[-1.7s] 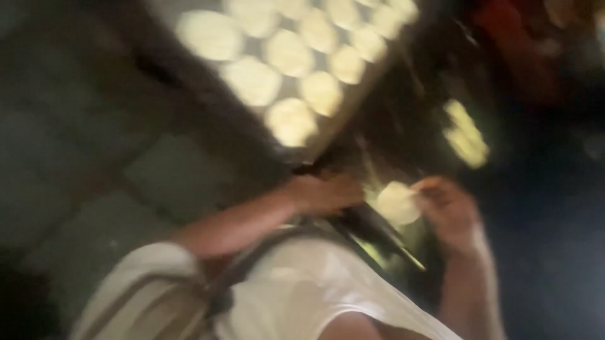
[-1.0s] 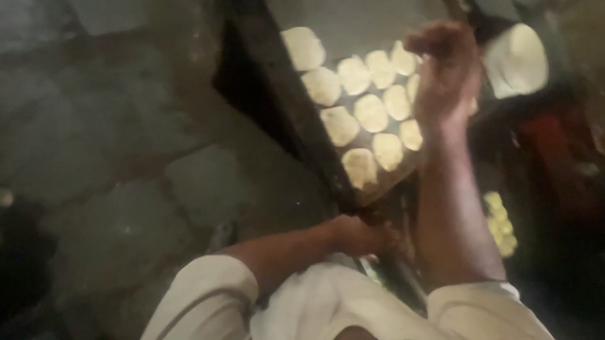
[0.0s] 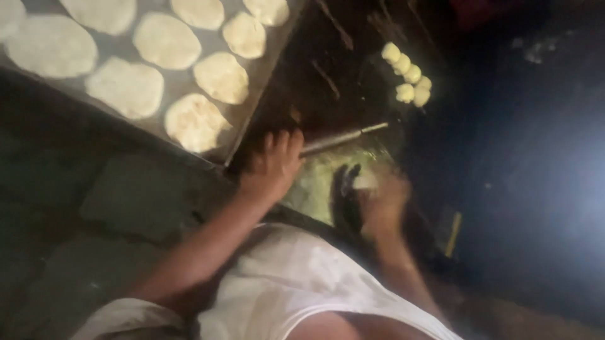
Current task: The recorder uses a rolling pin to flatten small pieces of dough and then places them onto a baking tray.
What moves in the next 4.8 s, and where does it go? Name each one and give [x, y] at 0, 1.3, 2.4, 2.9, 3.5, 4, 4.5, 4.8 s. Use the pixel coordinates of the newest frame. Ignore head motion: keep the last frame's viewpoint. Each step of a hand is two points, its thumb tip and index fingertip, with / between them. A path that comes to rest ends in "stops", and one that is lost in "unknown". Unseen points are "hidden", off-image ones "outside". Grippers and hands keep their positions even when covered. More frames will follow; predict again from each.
wooden rolling pin: [317, 145] [336, 193] [288, 215] [276, 212] [274, 212] [303, 205] [323, 204] [314, 172]
piece of dough: [365, 180] outside outside outside outside outside stops
piece of dough: [405, 93] [405, 93] [405, 93] [405, 93] [405, 93] [405, 93] [411, 92] [427, 151]
left hand: [299, 163]/[295, 132] [317, 194]/[336, 178] [275, 224]/[290, 191] [261, 225]/[283, 192] [260, 224]/[280, 188] [280, 212]/[296, 186] [295, 220]/[305, 187] [299, 191]/[295, 160]
right hand: [368, 188]/[378, 169] [379, 182]/[383, 178] outside outside outside outside [403, 104]/[416, 80] [423, 149]/[454, 135]

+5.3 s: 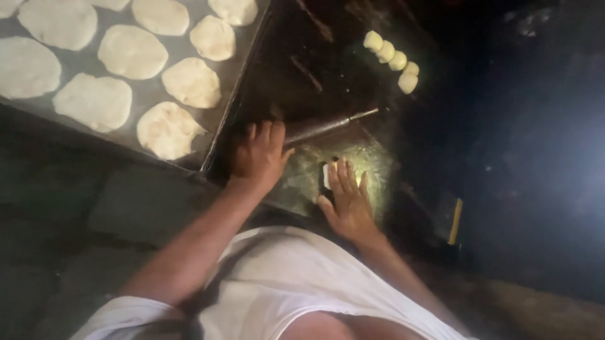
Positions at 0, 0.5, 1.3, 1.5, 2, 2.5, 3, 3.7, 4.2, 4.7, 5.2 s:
wooden rolling pin: [304, 130] [336, 157] [315, 197] [315, 188] [292, 197] [294, 190] [320, 187] [310, 151] [337, 176] [342, 191] [332, 198]
piece of dough: [336, 176] [340, 180] [349, 172] [304, 128] outside outside outside stops
piece of dough: [407, 83] [407, 83] [407, 83] [407, 83] [407, 83] [407, 83] [407, 83] [364, 179] [371, 196] [371, 196] [369, 185]
left hand: [292, 153]/[281, 124] [330, 156]/[319, 132] [288, 196]/[307, 172] [285, 184]/[305, 166] [281, 203]/[293, 169] [276, 199]/[292, 165] [290, 201]/[301, 169] [295, 170]/[286, 140] [317, 184]/[312, 160] [326, 199]/[334, 169] [310, 210]/[324, 180]
right hand: [321, 199]/[337, 162] [402, 150]/[397, 150] [365, 162]/[366, 156] [321, 119]/[316, 110] outside outside [367, 72]/[371, 62] [359, 190]/[372, 156] [399, 204]/[392, 204] [397, 196]/[392, 193] [390, 176]/[392, 169]

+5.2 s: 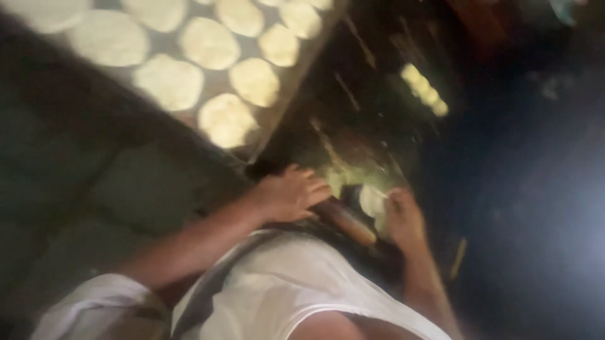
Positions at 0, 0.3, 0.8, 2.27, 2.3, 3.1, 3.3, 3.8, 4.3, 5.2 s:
wooden rolling pin: [333, 211] [341, 209] [325, 218] [329, 172] [325, 173] [334, 222] [331, 228] [334, 193] [314, 198] [314, 173]
piece of dough: [372, 201] [302, 77] outside stops
piece of dough: [410, 74] hidden hidden [357, 211] [351, 209] [358, 209] [363, 207] [308, 28] outside outside
piece of dough: [420, 85] [420, 85] [420, 85] [420, 85] [420, 85] [420, 85] [420, 85] [420, 85] [430, 88] [446, 92]
left hand: [309, 219]/[328, 192] [315, 195]/[328, 186] [304, 220]/[316, 201] [310, 187]/[306, 161] [310, 187]/[307, 161] [315, 220]/[334, 200] [305, 228]/[329, 207] [306, 193]/[325, 177] [300, 196]/[297, 183] [300, 191]/[304, 160]
right hand: [388, 201]/[391, 194] [328, 62]/[324, 53] outside [335, 242]/[348, 211] [336, 242]/[346, 211] [383, 222]/[385, 216] [366, 203]/[374, 198] [331, 9]/outside outside [455, 91]/[472, 63]

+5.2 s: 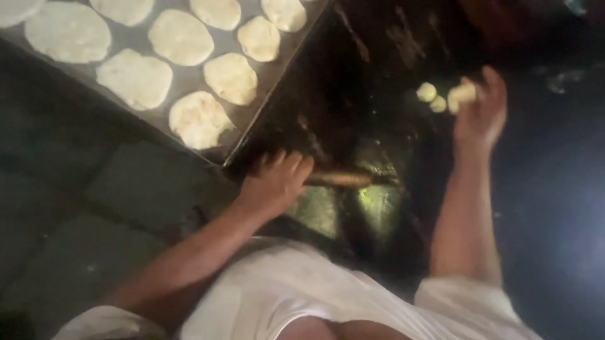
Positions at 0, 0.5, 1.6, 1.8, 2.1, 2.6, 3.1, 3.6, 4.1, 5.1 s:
wooden rolling pin: [323, 177] [333, 166] [347, 219] [342, 236] [353, 217] [314, 194] [341, 196] [346, 191] [348, 163] [360, 215]
piece of dough: [461, 96] [362, 214] [362, 214] [366, 213] [371, 168] hidden hidden hidden hidden hidden
piece of dough: [426, 92] [426, 92] [426, 92] [426, 92] [426, 92] [426, 92] [426, 92] [467, 95] [378, 212] [378, 212]
left hand: [309, 194]/[314, 164] [313, 183]/[309, 159] [329, 214]/[341, 208] [325, 220]/[336, 215] [311, 212]/[332, 196] [291, 173]/[290, 174] [314, 208]/[325, 188] [325, 209]/[330, 178] [333, 183]/[327, 155] [354, 222]/[362, 192]
right hand: [471, 95]/[490, 66] [380, 226]/[400, 191] [390, 222]/[392, 212] [376, 212]/[385, 193] [388, 159]/[386, 151] unknown

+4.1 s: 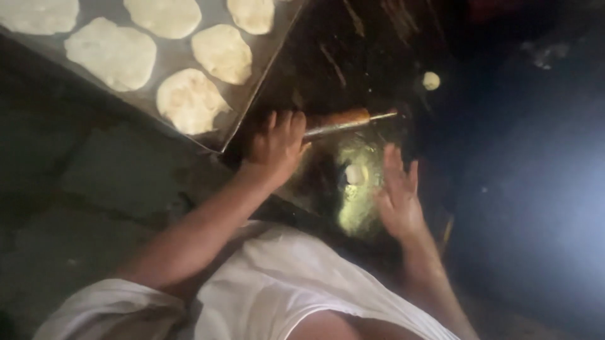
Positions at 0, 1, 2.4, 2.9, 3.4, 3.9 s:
wooden rolling pin: [323, 125] [338, 179] [292, 167] [298, 163] [312, 167] [316, 138]
piece of dough: [354, 174] [354, 174] [354, 174] outside outside outside
piece of dough: [431, 81] [431, 81] [431, 81] [431, 81] [431, 81] [445, 114]
left hand: [309, 147]/[301, 117] [331, 185]/[338, 155] [280, 180]/[298, 145] [290, 174]/[307, 139] [285, 177]/[297, 150] [305, 157]/[303, 124]
right hand: [365, 197]/[371, 161] [401, 195]/[397, 193] outside outside [361, 40]/[365, 28] [440, 117]/[452, 100]

